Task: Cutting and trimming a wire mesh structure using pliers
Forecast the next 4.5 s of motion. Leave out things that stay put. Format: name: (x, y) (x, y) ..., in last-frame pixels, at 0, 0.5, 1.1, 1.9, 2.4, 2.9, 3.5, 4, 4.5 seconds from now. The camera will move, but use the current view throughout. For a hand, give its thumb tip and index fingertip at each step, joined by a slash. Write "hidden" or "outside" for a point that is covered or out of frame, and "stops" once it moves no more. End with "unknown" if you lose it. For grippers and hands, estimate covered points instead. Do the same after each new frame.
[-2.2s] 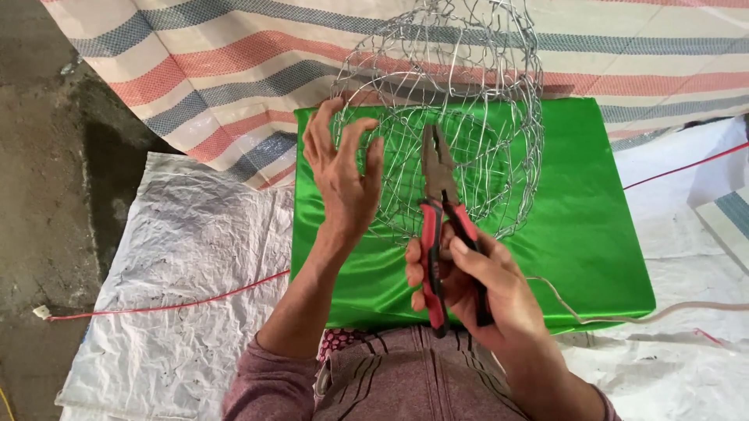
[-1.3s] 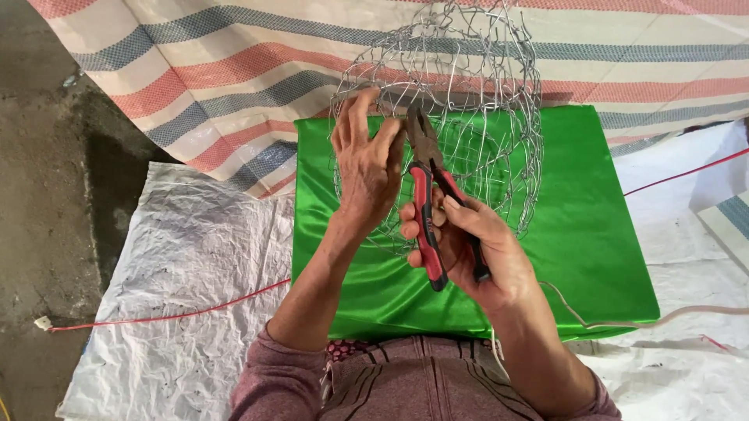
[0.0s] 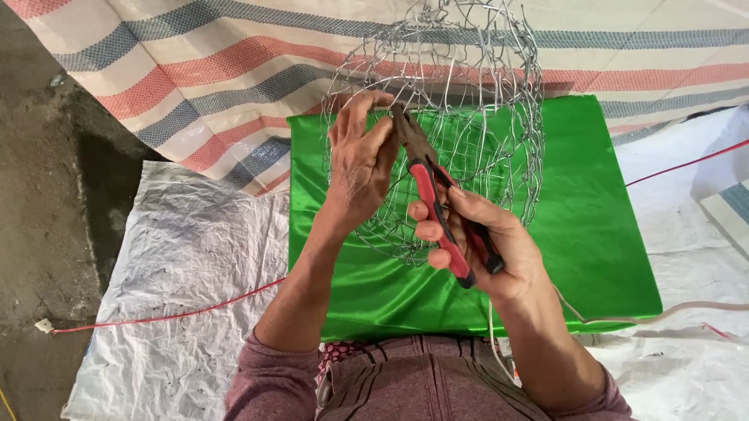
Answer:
pliers with red and black handles: (431, 171) (431, 174) (432, 176) (526, 249) (565, 237) (580, 233) (603, 209) (559, 231) (537, 238)
wire mesh basket: (438, 124) (436, 123) (439, 123) (444, 128) (449, 129) (449, 121) (462, 119) (459, 123) (458, 131)
left hand: (396, 128)/(397, 141) (396, 131)/(396, 144) (395, 132)/(398, 144) (422, 180)/(412, 156) (435, 148)/(431, 166) (390, 123)/(391, 144) (357, 97)/(350, 119) (351, 82)/(357, 100) (352, 78)/(363, 95)
right hand: (459, 191)/(434, 195) (461, 192)/(435, 197) (455, 196)/(428, 199) (518, 286)/(512, 278) (549, 259)/(547, 257) (564, 251)/(564, 245) (578, 228)/(584, 209) (536, 258)/(538, 238) (516, 262)/(521, 245)

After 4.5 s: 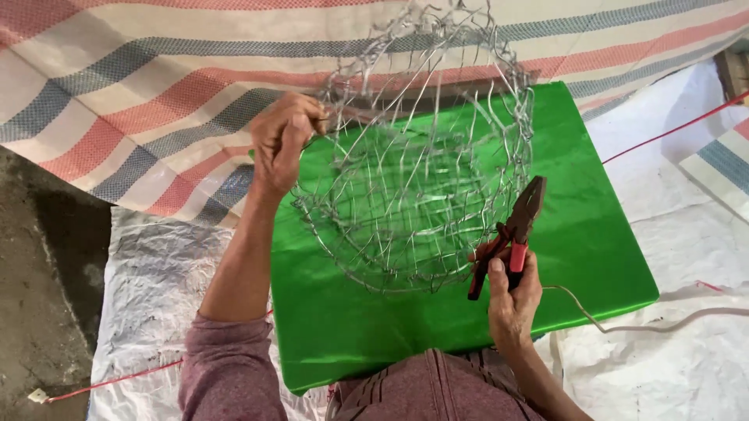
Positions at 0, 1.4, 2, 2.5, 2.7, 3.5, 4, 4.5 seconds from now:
pliers with red and black handles: (513, 237) (439, 251) (436, 237) (441, 235) (436, 240) (437, 242) (441, 259) (437, 244)
wire mesh basket: (415, 150) (409, 149) (408, 149) (408, 151) (409, 150) (402, 159) stops
left hand: (305, 117)/(320, 130) (398, 199)/(390, 189) (389, 204)/(391, 197) (388, 202)/(389, 197) (391, 200)/(389, 199) (392, 201)/(389, 204) (389, 212)/(381, 206) (385, 209)/(383, 202)
right hand: (496, 263)/(499, 246) (470, 276)/(444, 267) (474, 255)/(455, 259) (478, 254)/(461, 260) (473, 256)/(458, 264) (470, 257)/(454, 263) (477, 274)/(462, 279) (470, 265)/(453, 267)

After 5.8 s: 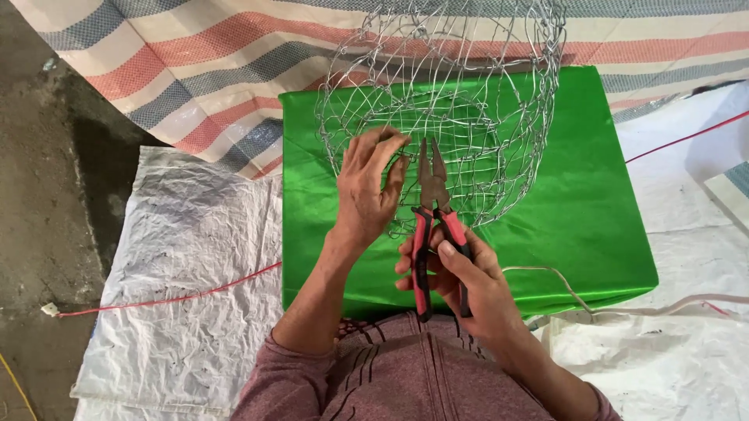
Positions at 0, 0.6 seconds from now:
left hand: (404, 154)/(412, 139) (417, 166)/(420, 146)
right hand: (448, 247)/(435, 247) (430, 238)/(408, 225)

